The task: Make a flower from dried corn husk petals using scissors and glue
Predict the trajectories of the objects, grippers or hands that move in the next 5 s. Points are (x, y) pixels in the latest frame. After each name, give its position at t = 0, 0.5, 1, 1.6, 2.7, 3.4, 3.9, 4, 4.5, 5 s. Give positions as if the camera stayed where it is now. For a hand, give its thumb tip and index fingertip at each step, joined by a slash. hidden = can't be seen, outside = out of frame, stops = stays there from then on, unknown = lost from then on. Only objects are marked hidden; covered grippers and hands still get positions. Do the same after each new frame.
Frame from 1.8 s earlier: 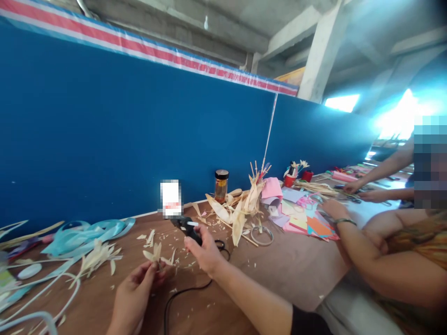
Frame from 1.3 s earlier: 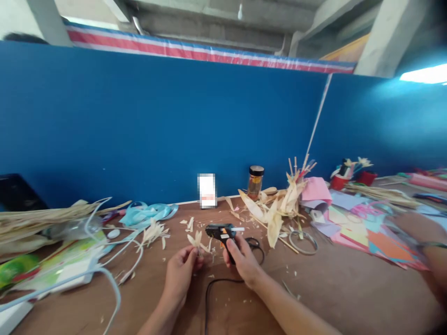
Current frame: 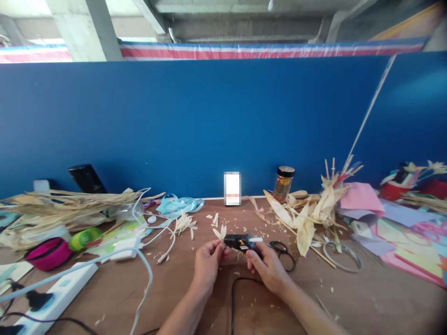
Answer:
black hot glue gun: (240, 243) (256, 232) (255, 229) (261, 229) stops
small corn husk flower: (221, 235) (223, 235) (237, 245) stops
left hand: (226, 243)/(227, 243) (227, 242)/(229, 245) (243, 253)/(244, 259) stops
right hand: (249, 251)/(247, 254) (248, 248)/(254, 243) (248, 247)/(253, 239) (252, 238)/(250, 244) (247, 245)/(252, 244) stops

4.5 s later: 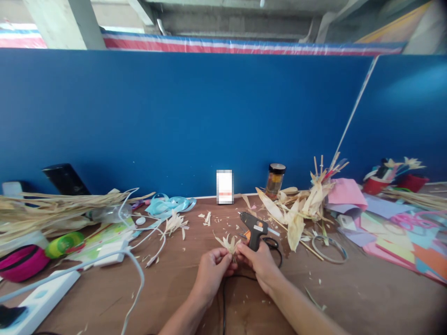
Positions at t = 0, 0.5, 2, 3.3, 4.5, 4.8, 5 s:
black hot glue gun: (254, 226) (254, 227) (252, 228) (253, 227) (239, 235) (241, 234) (246, 233)
small corn husk flower: (229, 247) (229, 247) (230, 245) (230, 245) (209, 229) (213, 232) (213, 233)
left hand: (236, 253)/(236, 258) (234, 252)/(235, 257) (236, 253)/(236, 257) (235, 253)/(235, 257) (213, 237)/(214, 239) stops
right hand: (237, 243)/(243, 243) (237, 243)/(242, 244) (236, 247)/(241, 247) (235, 247)/(242, 247) (245, 245)/(244, 257) (246, 243)/(245, 255) (250, 244)/(248, 257)

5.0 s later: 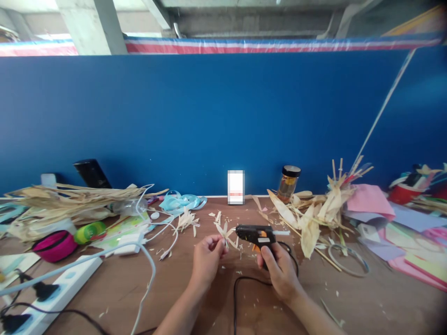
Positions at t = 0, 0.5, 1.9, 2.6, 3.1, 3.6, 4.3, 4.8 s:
black hot glue gun: (258, 235) (253, 237) (253, 237) (252, 238) (250, 240) (249, 241) (252, 237) (247, 240)
right hand: (262, 247)/(260, 260) (258, 246)/(257, 258) (259, 248)/(257, 259) (258, 250)/(254, 251) (257, 250)/(253, 249) (255, 251)/(251, 252) (262, 248)/(255, 257) (261, 247)/(249, 254)

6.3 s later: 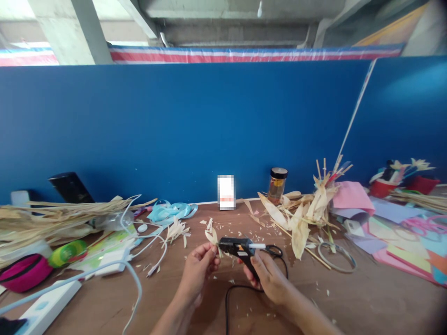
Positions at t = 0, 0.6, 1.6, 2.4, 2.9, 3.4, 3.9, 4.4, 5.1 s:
black hot glue gun: (237, 248) (238, 248) (237, 248) (238, 248) (256, 238) (258, 256) (267, 252) stops
small corn husk flower: (212, 238) (213, 238) (213, 239) (212, 239) (213, 239) (223, 245) (228, 251) stops
left hand: (218, 247)/(217, 250) (218, 247)/(218, 251) (217, 248)/(219, 250) (217, 247)/(219, 250) (218, 247)/(220, 251) (227, 252)/(228, 258) (234, 258)/(235, 267) stops
right hand: (250, 255)/(241, 263) (250, 254)/(242, 264) (250, 254)/(243, 267) (251, 252)/(242, 265) (264, 247)/(260, 232) (253, 260)/(251, 236) (240, 259)/(236, 237) (242, 252)/(243, 229) (234, 255)/(235, 251)

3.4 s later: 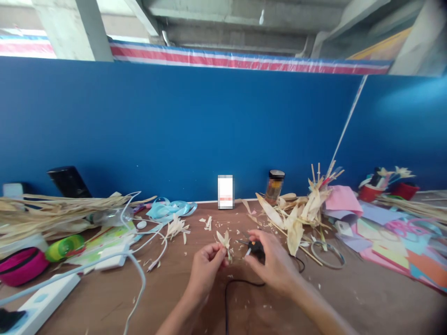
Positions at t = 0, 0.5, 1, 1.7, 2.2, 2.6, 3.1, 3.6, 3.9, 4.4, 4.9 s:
black hot glue gun: (257, 250) (266, 247) stops
small corn husk flower: (223, 241) (229, 246) (229, 246) (229, 245) (229, 244) (230, 246) stops
left hand: (228, 248)/(228, 253) (234, 253)/(235, 262) (233, 252)/(232, 259) (234, 252)/(234, 259) (231, 251)/(231, 256) (234, 253)/(234, 258) stops
right hand: (252, 255)/(250, 233) (240, 254)/(237, 234) (242, 247)/(243, 226) (234, 250)/(235, 247) (236, 248)/(234, 241) (235, 252)/(234, 252) (234, 253)/(237, 239) (236, 253)/(241, 238) (236, 253)/(243, 239) (236, 253)/(245, 243) (236, 257)/(240, 245)

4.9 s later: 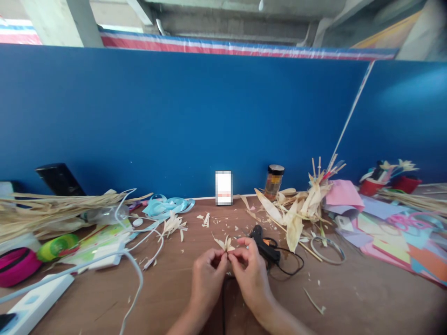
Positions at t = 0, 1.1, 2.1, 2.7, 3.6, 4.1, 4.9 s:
small corn husk flower: (226, 246) (226, 243) (224, 241) (224, 241) (220, 240) (221, 239) (215, 237)
left hand: (228, 254)/(230, 258) (227, 250)/(230, 251) (227, 251)/(228, 251) (226, 250)/(227, 252) (224, 249)/(227, 248) (224, 249)/(227, 248) (220, 245)/(221, 247)

